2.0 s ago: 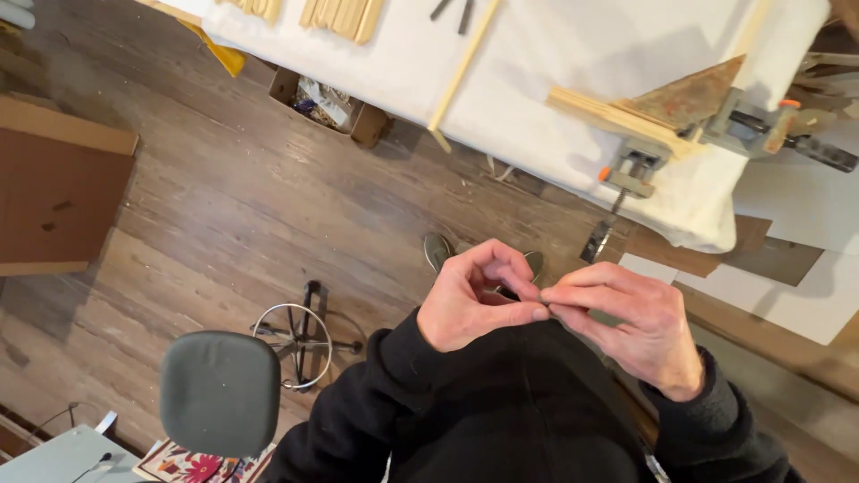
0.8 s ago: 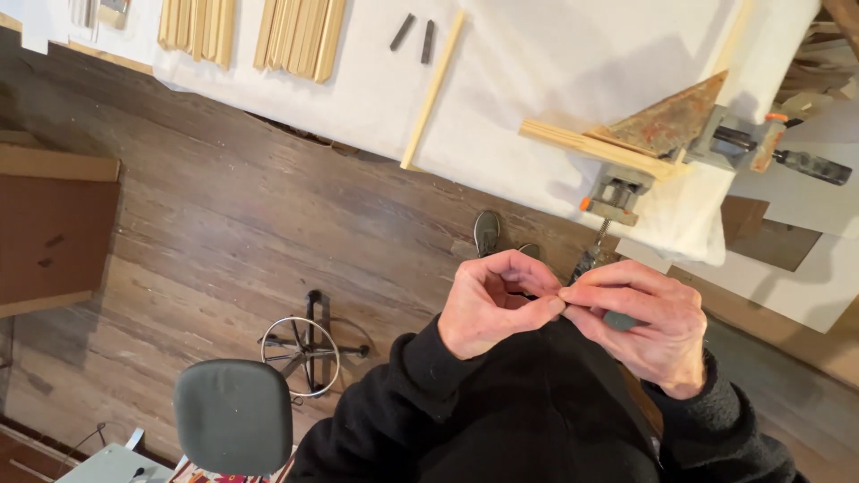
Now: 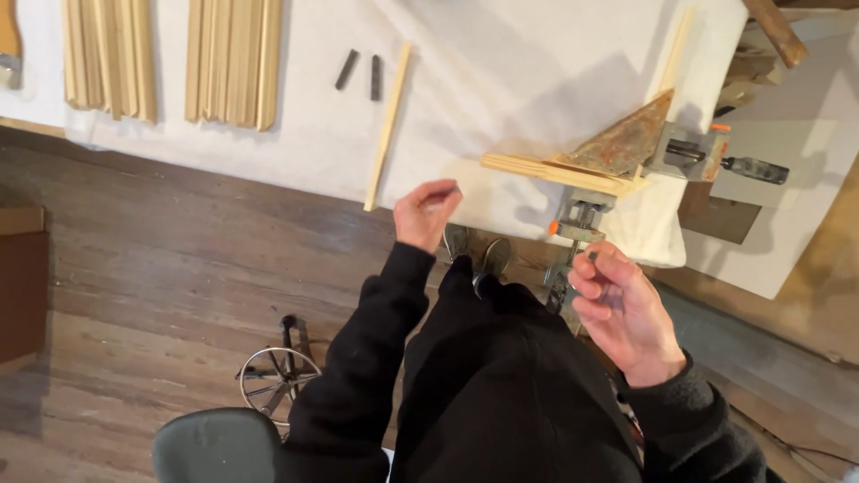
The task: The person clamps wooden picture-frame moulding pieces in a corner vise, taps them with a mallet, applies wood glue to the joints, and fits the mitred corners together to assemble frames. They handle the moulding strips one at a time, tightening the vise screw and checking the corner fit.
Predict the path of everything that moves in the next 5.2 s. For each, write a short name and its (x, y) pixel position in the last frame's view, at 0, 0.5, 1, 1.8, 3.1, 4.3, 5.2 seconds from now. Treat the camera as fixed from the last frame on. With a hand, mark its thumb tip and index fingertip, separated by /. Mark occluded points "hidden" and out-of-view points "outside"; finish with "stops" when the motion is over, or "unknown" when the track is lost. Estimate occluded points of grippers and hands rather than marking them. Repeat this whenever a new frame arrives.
wooden-handled hammer: (773, 26) (773, 26) (773, 26) hidden (695, 155) (702, 246) outside
small stack of metal frame nails: (456, 190) (475, 183) stops
single small metal frame nail: (592, 255) (639, 266) (704, 274) hidden (667, 192) hidden hidden
left hand: (459, 199)/(456, 185) (503, 207)/(500, 192) (703, 275)/(708, 263) (657, 210)/(662, 201) (657, 208)/(659, 197) (647, 211)/(648, 202) (652, 219)/(676, 147)
right hand: (604, 260)/(597, 259) (649, 274)/(647, 264) (705, 278)/(704, 263) (796, 85)/(790, 102) (674, 193)/(695, 191) (701, 298)/(716, 263) (829, 360)/(843, 319)

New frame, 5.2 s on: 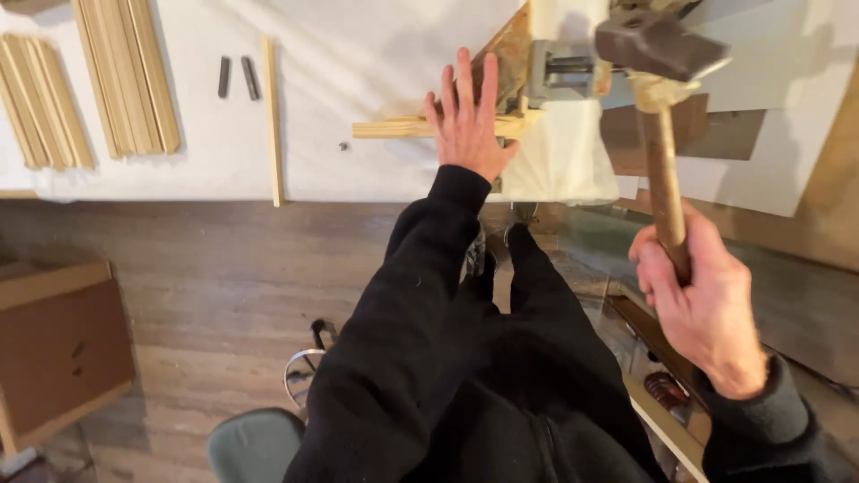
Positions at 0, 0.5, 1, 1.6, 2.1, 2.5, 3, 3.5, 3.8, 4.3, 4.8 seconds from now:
wooden-handled hammer: (660, 145) (612, 194) (548, 175) (587, 161) (559, 162) (587, 152) (632, 120) outside outside hidden hidden
black vise screw handle: (640, 71) (640, 71) (640, 71) (640, 71) (640, 71) (640, 71) (640, 71) (640, 71) (640, 71) (623, 74) (657, 88)
left hand: (514, 144)/(484, 62) (505, 140)/(479, 53) (500, 144)/(474, 57) (499, 143)/(474, 59) (499, 144)/(473, 60) (498, 144)/(474, 62) (503, 142)/(476, 57) (477, 251)/(439, 235) (483, 242)/(465, 249) (480, 245)/(476, 263) (488, 255)/(470, 255)
right hand: (643, 245)/(652, 198) (608, 268)/(607, 248) (575, 234)/(587, 235) (589, 229)/(593, 226) (580, 230)/(592, 235) (591, 225)/(604, 227) (649, 200)/(643, 200) outside (627, 25)/(615, 26) (615, 90)/(636, 89) (667, 68)/(664, 116)

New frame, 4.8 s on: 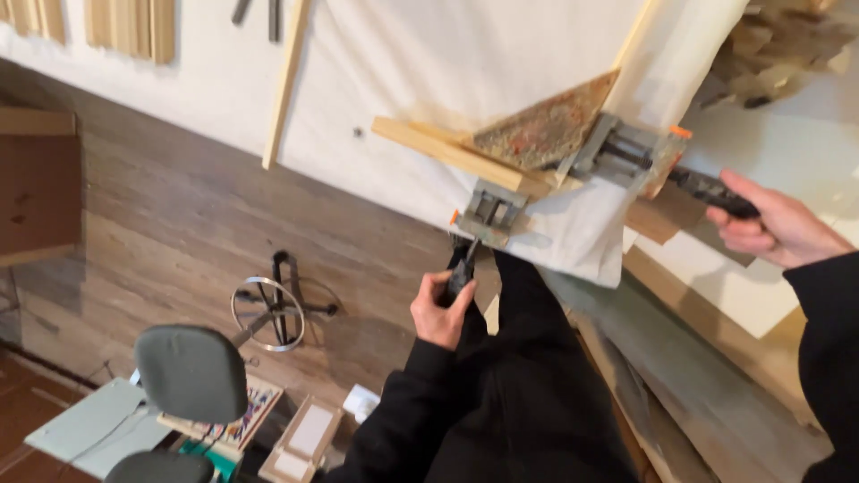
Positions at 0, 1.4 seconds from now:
left hand: (475, 285)/(459, 276) (454, 265)/(446, 260)
right hand: (744, 173)/(714, 220) (702, 207)/(751, 191)

